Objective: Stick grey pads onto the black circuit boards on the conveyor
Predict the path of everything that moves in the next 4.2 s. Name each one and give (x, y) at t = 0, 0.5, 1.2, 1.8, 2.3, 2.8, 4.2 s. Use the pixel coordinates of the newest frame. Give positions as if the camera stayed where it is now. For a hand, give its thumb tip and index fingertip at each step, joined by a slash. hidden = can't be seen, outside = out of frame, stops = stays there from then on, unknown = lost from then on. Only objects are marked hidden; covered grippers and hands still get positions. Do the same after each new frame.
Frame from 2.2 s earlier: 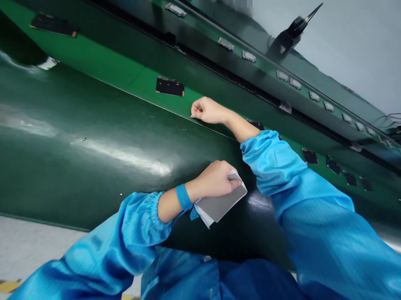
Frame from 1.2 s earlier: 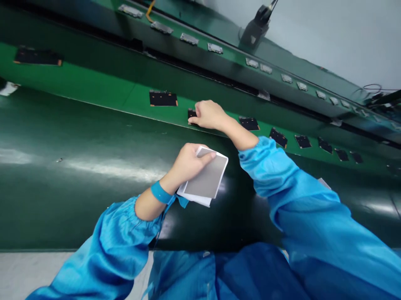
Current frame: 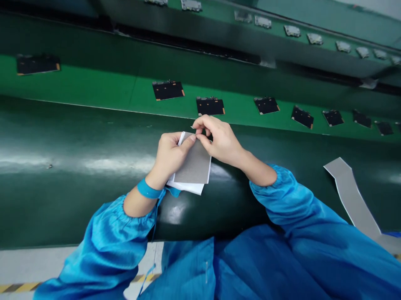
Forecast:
sheet of grey pads on white backing: (192, 163) (194, 166) (197, 170) (197, 171) (204, 189) hidden (193, 174)
left hand: (196, 137)/(186, 151) (197, 138)/(191, 152) (202, 143)/(199, 156) (202, 144)/(199, 157) (212, 156)/(204, 169) unknown
right hand: (202, 134)/(194, 133) (186, 100)/(177, 84) (183, 101)/(173, 91) (191, 102)/(184, 95) (167, 91)/(167, 76) (101, 85)/(97, 86) (145, 95)/(159, 96)

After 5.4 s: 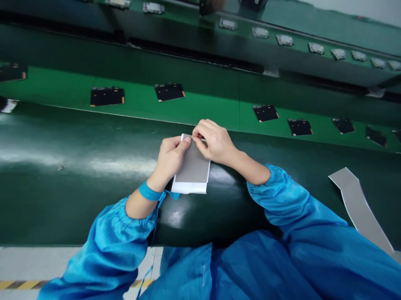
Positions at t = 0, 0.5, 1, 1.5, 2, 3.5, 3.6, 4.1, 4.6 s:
sheet of grey pads on white backing: (192, 166) (192, 168) (201, 183) (203, 198) (203, 198) hidden hidden hidden hidden
left hand: (191, 139)/(184, 152) (191, 140)/(186, 152) (208, 153)/(200, 167) (216, 168)/(209, 178) (216, 168)/(210, 178) unknown
right hand: (195, 136)/(197, 141) (195, 136)/(189, 137) (161, 97)/(158, 83) (131, 110)/(116, 101) (141, 111)/(127, 104) (76, 104)/(83, 99) (80, 103)/(84, 100) (102, 97)/(100, 101) (104, 100)/(95, 85)

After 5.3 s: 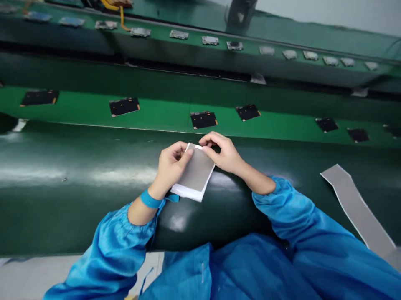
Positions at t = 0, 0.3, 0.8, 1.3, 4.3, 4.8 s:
sheet of grey pads on white backing: (195, 172) (198, 178) (198, 181) (197, 181) (200, 214) (204, 211)
left hand: (196, 151)/(192, 154) (199, 156)/(193, 163) (199, 158)/(194, 165) (200, 157)/(194, 165) (208, 188)/(214, 177) (213, 190)/(219, 186)
right hand: (202, 149)/(200, 147) (203, 151)/(203, 156) (203, 151)/(205, 153) (201, 154)/(198, 150) (68, 106)/(66, 109) (83, 106)/(80, 109)

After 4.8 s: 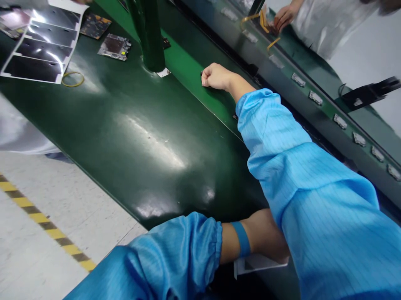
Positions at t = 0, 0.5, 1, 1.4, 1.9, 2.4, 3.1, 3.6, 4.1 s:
sheet of grey pads on white backing: (259, 262) (259, 253) (259, 244) (273, 215) (278, 209) (274, 211) (269, 207) (268, 209) (270, 211)
right hand: (206, 86)/(203, 86) (212, 92)/(211, 92) unknown

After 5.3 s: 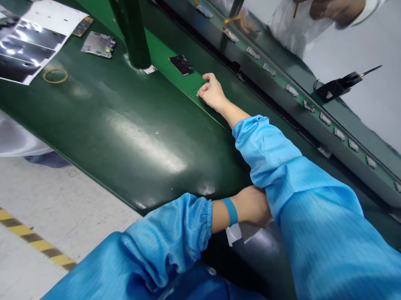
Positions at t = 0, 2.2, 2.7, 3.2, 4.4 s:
sheet of grey pads on white backing: (246, 228) hidden hidden hidden (258, 198)
right hand: (200, 95)/(200, 80) (199, 85)/(201, 86) (205, 91)/(206, 89) (212, 101)/(219, 95) (278, 190)/(278, 194)

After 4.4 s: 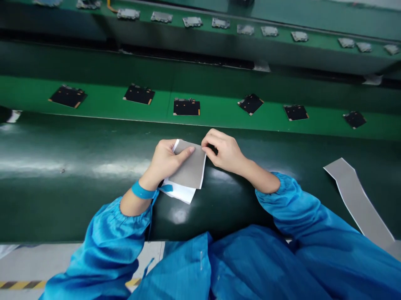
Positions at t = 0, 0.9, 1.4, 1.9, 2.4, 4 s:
sheet of grey pads on white backing: (186, 169) (186, 173) (199, 192) (203, 203) (204, 202) hidden
black circuit board: (68, 97) (68, 97) (68, 97) (139, 98) (145, 96) (69, 85)
left hand: (194, 150)/(184, 158) (196, 151)/(189, 158) (211, 169)/(202, 175) (216, 177)/(211, 178) (215, 178)/(211, 182) unknown
right hand: (204, 148)/(205, 152) (207, 146)/(199, 137) (136, 106)/(130, 79) (94, 101)/(89, 88) (95, 112)/(89, 98) (41, 101)/(23, 91)

